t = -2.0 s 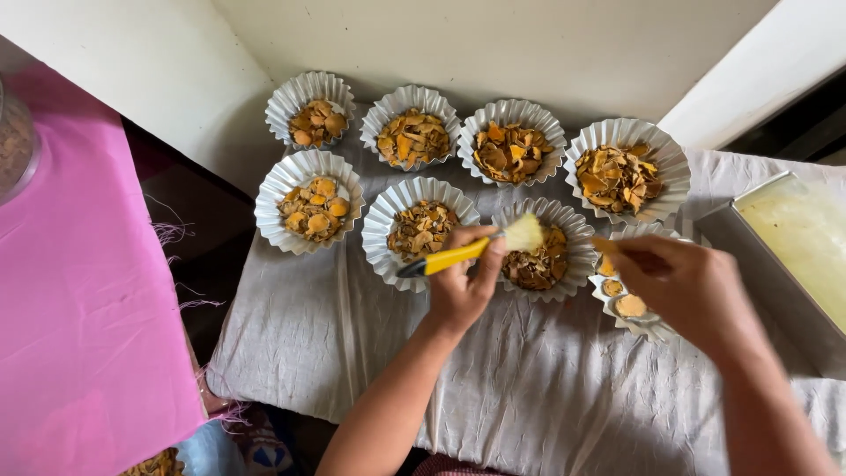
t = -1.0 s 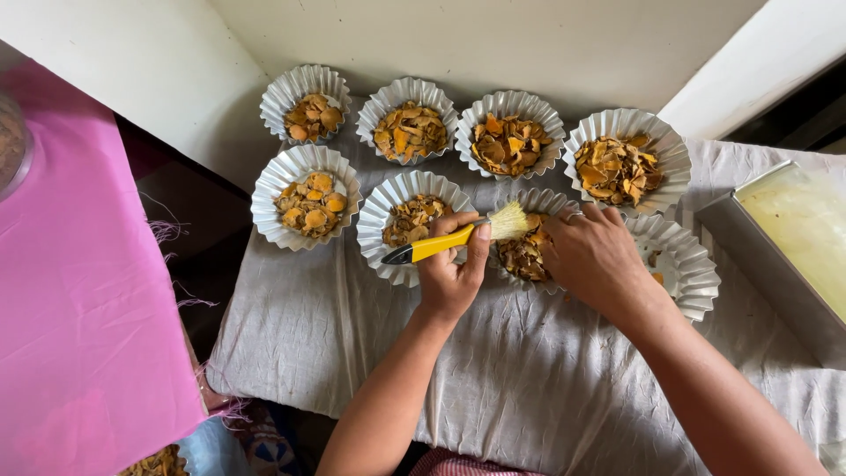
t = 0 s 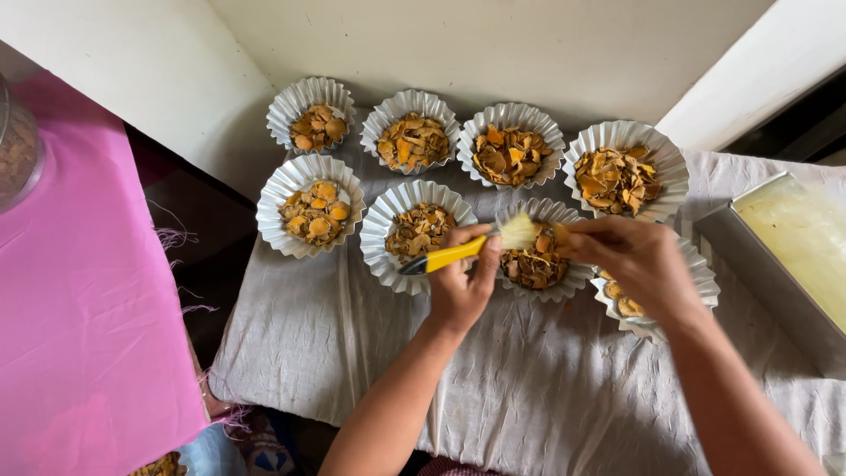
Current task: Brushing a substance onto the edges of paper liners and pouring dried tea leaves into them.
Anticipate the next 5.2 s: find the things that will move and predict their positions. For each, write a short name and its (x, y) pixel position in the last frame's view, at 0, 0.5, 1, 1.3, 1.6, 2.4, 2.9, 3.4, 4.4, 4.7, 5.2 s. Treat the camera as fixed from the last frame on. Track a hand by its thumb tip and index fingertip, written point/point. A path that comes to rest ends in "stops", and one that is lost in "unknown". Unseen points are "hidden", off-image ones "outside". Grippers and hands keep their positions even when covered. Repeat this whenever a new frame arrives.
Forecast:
left hand: (499, 245)/(493, 233) (485, 240)/(476, 224) (491, 241)/(481, 227) (498, 244)/(492, 231) (495, 246)/(486, 229) (493, 241)/(483, 228) (505, 247)/(498, 235) (486, 243)/(480, 228) (494, 247)/(486, 235) (504, 255)/(497, 241) (493, 248)/(483, 232)
right hand: (577, 247)/(572, 235) (559, 248)/(556, 229) (543, 241)/(535, 231) (597, 255)/(588, 239) (625, 272)/(630, 245) (544, 244)/(539, 233) (566, 238)/(559, 227) (612, 272)/(609, 247) (563, 236)/(551, 232) (595, 246)/(581, 239) (589, 263)/(584, 244)

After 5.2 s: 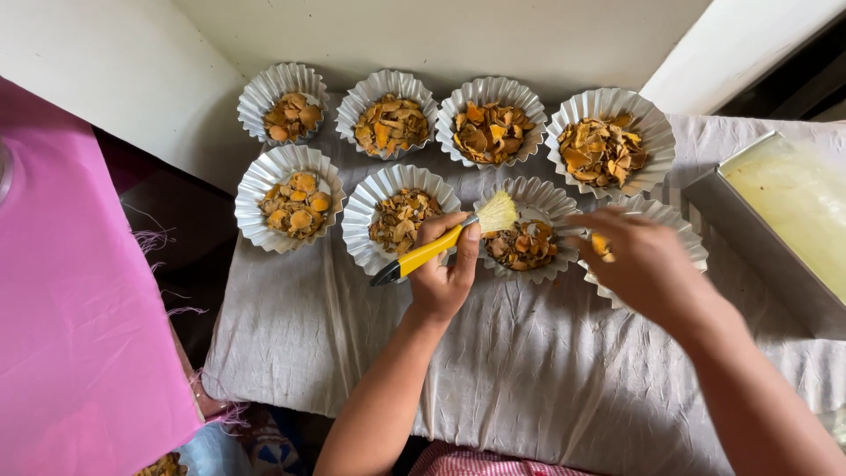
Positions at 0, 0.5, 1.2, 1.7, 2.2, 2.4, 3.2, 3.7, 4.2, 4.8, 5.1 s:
yellow-handled brush: (442, 245) (450, 247) (450, 242) (438, 235) (436, 237) (437, 237) (435, 234) (426, 237) (432, 238) (447, 243) (441, 240)
left hand: (475, 233)/(464, 217) (482, 233)/(469, 221) (482, 236)/(473, 223) (469, 231)/(460, 214) (464, 226)/(453, 213) (469, 228)/(457, 213) (465, 229)/(459, 216) (456, 227)/(447, 213) (464, 229)/(451, 214) (481, 237)/(472, 221) (474, 235)/(466, 218)
right hand: (574, 243)/(569, 223) (521, 241)/(528, 235) (551, 215)/(542, 207) (640, 252)/(633, 240) (519, 254)/(521, 235) (524, 244)/(526, 239) (597, 238)/(586, 237) (564, 244)/(563, 220) (516, 246)/(519, 235) (569, 242)/(564, 233) (631, 270)/(646, 246)

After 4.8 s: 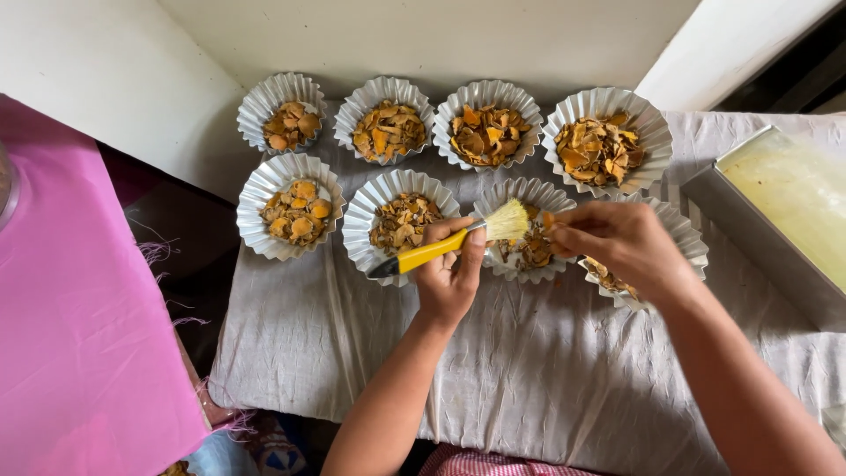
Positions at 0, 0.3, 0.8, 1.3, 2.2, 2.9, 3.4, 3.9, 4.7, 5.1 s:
yellow-handled brush: (447, 245) (440, 242) (440, 241) (450, 233) (441, 241) (431, 236) (432, 236) (452, 236) (462, 242) (516, 230)
left hand: (480, 238)/(470, 222) (472, 236)/(464, 219) (471, 230)/(459, 217) (481, 228)/(474, 216) (472, 228)/(460, 216) (463, 226)/(451, 212) (461, 226)/(448, 212) (481, 229)/(473, 216) (492, 237)/(486, 222) (529, 251)/(523, 243)
right hand: (567, 239)/(563, 231) (631, 265)/(646, 241) (513, 234)/(525, 220) (542, 214)/(538, 210) (537, 261)/(544, 268) (526, 233)/(524, 238) (519, 235)/(521, 232) (526, 220)/(522, 210) (643, 244)/(629, 222) (559, 287)/(560, 273)

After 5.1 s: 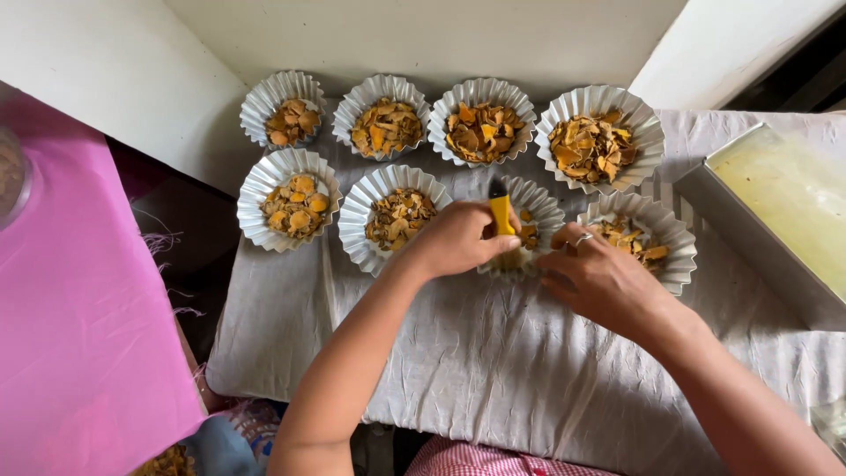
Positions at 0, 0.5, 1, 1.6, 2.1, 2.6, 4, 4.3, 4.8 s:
yellow-handled brush: (502, 221) (506, 188) (461, 193) (428, 216) (419, 219) (428, 206) (484, 187) (435, 188) (430, 192)
fluted metal tin: (518, 226) (516, 227) (510, 214) (510, 214) (510, 214) (510, 214) (522, 215) (519, 208) (519, 208)
left hand: (514, 241)/(510, 235) (524, 205)/(516, 204) (489, 202)/(489, 193) (443, 207)/(443, 196) (432, 207)/(433, 195) (447, 199)/(448, 192) (500, 203)/(497, 195) (455, 179)/(457, 166) (443, 184)/(438, 162)
right hand: (545, 278)/(547, 265) (542, 276)/(550, 269) (546, 263)/(550, 254) (489, 242)/(506, 212) (482, 223)/(498, 217) (522, 196)/(519, 180) (543, 264)/(549, 252) (515, 235)/(519, 206) (486, 221)/(495, 206)

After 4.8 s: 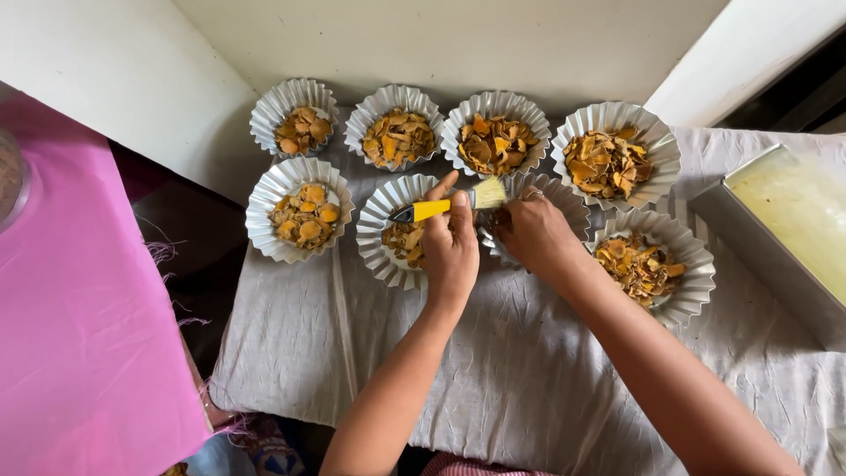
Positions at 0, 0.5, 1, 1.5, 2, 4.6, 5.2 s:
yellow-handled brush: (447, 205) (427, 207) (429, 210) (287, 140) (308, 154) (297, 180) (297, 180)
fluted metal tin: (650, 268) (650, 268) (650, 268) (650, 268) (650, 268) (551, 251) (553, 253)
left hand: (461, 198)/(456, 175) (443, 198)/(451, 182) (446, 207)/(456, 197) (300, 164)/(299, 162) (304, 173)/(287, 163) (536, 308)/(543, 285) (529, 304)/(543, 288)
right hand: (497, 232)/(506, 217) (520, 206)/(518, 198) (606, 228)/(598, 209) (664, 287)/(656, 243) (691, 354)/(686, 312) unknown

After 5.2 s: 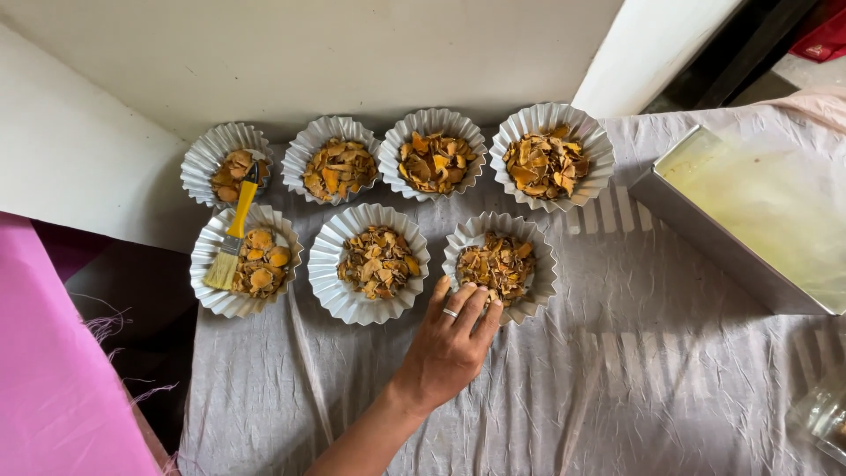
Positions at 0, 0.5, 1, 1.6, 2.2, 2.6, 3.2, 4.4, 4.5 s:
clear plastic zip bag: hidden hidden (624, 388) (584, 341) (576, 347) (578, 332) (584, 338) (565, 248) (565, 247)
left hand: (487, 320)/(497, 303) (623, 392)/(650, 401) (570, 342)/(599, 327) (571, 386)/(566, 325) (569, 354)/(578, 346) (553, 342)/(563, 332) (557, 340)/(560, 308) (500, 264)/(503, 246) (502, 265)/(506, 243)

